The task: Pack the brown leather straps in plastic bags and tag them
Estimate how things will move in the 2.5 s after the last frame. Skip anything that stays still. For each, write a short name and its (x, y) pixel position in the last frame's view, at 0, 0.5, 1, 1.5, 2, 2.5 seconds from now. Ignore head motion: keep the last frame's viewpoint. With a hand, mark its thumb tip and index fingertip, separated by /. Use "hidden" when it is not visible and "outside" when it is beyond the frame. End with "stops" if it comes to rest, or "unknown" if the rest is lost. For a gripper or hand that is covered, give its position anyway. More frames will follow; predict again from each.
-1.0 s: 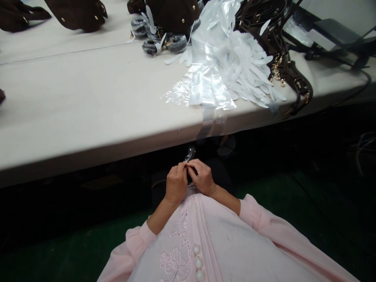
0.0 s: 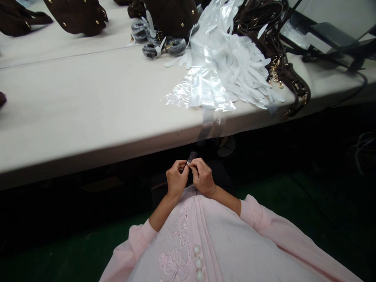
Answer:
brown leather strap with gold clasps: (187, 164) (188, 166) (194, 164) (186, 165) (180, 151) (170, 131)
clear plastic sleeve bag: (192, 157) (191, 160) (203, 156) (188, 160) (184, 155) (187, 142)
left hand: (188, 165)/(187, 163) (188, 168)/(189, 173) (186, 171)/(185, 177) (187, 166)/(187, 170) (181, 152)/(179, 160) (165, 138)/(164, 149)
right hand: (193, 166)/(190, 167) (193, 167)/(189, 169) (208, 154)/(206, 155) (196, 160)/(193, 163) (187, 149)/(185, 150) (182, 119)/(185, 119)

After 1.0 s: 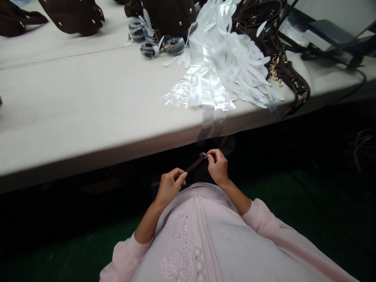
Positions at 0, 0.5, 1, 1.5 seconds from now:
brown leather strap with gold clasps: (194, 164) (187, 165) (181, 152) (171, 133)
clear plastic sleeve bag: (203, 156) (189, 160) (185, 156) (188, 143)
left hand: (186, 172)/(186, 178) (188, 166)/(187, 171) (182, 153)/(180, 160) (166, 140)/(165, 151)
right hand: (209, 154)/(207, 155) (197, 161)/(194, 163) (187, 149)/(186, 151) (183, 120)/(186, 120)

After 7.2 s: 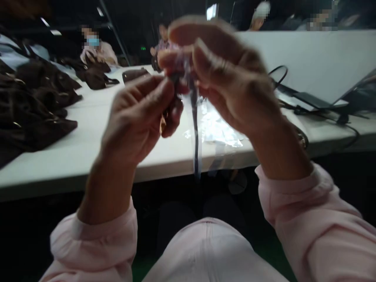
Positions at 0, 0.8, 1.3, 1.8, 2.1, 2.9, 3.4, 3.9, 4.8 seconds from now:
brown leather strap with gold clasps: (188, 94) (175, 180) (182, 182) (175, 175) (175, 162) (178, 163) (181, 169) (184, 173) (188, 197)
clear plastic sleeve bag: (194, 121) (178, 178) (183, 182) (177, 179) (179, 164) (182, 164) (184, 171) (180, 170) (190, 193)
left hand: (168, 82)/(182, 87) (170, 173)/(180, 180) (180, 179)/(184, 191) (170, 168)/(165, 158) (168, 164)/(169, 161) (175, 167)/(177, 158) (172, 161)/(180, 162) (187, 175)/(189, 169) (183, 204)/(186, 213)
right hand: (235, 50)/(187, 51) (188, 175)/(178, 172) (188, 176)/(180, 172) (179, 183)/(172, 175) (185, 170)/(181, 166) (184, 169)/(179, 173) (186, 175)/(183, 186) (183, 179)/(181, 192) (184, 195)/(191, 195)

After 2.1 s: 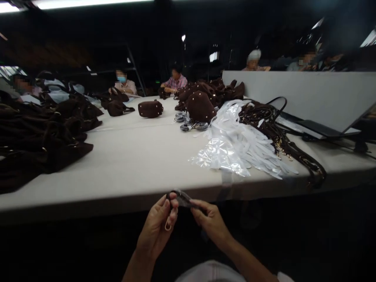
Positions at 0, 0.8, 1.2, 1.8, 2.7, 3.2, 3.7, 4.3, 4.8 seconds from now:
brown leather strap with gold clasps: (180, 196) (184, 198) (187, 204) (189, 208) (193, 238) (185, 242) (183, 234) (167, 188) (168, 197)
clear plastic sleeve bag: (184, 198) (188, 200) (190, 207) (185, 205) (196, 233) (186, 242) (183, 234) (172, 198) (172, 203)
left hand: (173, 201)/(175, 195) (181, 203)/(183, 193) (178, 196)/(186, 196) (192, 211)/(195, 203) (187, 249)/(191, 261) unknown
right hand: (191, 206)/(186, 200) (189, 205)/(184, 209) (191, 211)/(188, 224) (188, 217)/(186, 232) (189, 236)/(196, 237) (188, 232)/(190, 241) (186, 222)/(191, 237) (179, 200)/(173, 191) (177, 211)/(172, 216)

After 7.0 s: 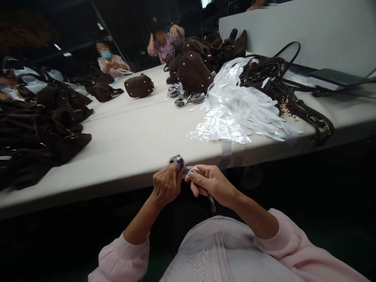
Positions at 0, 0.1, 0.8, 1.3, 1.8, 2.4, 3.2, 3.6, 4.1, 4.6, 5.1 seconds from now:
brown leather strap with gold clasps: (179, 164) (181, 166) (188, 191) (179, 180) (164, 168) (178, 172) (189, 201) (177, 172) (173, 162) (164, 160) (178, 167)
clear plastic sleeve bag: (182, 165) (184, 169) (188, 191) (185, 176) (168, 171) (180, 173) (189, 199) (180, 166) (175, 165) (168, 162) (179, 167)
left hand: (181, 171)/(183, 163) (182, 173)/(185, 165) (184, 196)/(194, 200) (174, 185)/(185, 184) (166, 166)/(166, 160) (181, 176)/(184, 168) (184, 213)/(197, 207) (165, 176)/(179, 165) (179, 165)/(181, 158) (167, 165)/(167, 154) (183, 173)/(185, 167)
right hand: (189, 175)/(187, 181) (186, 182)/(188, 185) (189, 178)/(196, 187) (189, 180)/(187, 175) (181, 190)/(177, 192) (187, 197)/(191, 198) (193, 185)/(197, 192) (193, 175)/(189, 169) (183, 186)/(183, 183) (189, 178)/(186, 174) (191, 174)/(186, 187)

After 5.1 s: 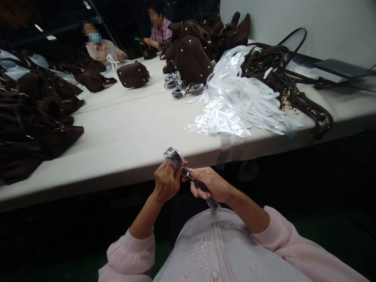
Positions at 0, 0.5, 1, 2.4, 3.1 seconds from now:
brown leather strap with gold clasps: (176, 161) (182, 174) (185, 195) (204, 185) (210, 186)
clear plastic sleeve bag: (177, 161) (186, 175) (186, 191) (204, 182) (209, 182)
left hand: (181, 168)/(183, 161) (185, 186)/(184, 177) (176, 207)/(196, 195) (206, 196)/(209, 186) (212, 195)/(214, 199)
right hand: (189, 168)/(184, 182) (198, 177)/(193, 167) (194, 173)/(199, 187) (216, 193)/(212, 186) (215, 186)/(213, 178)

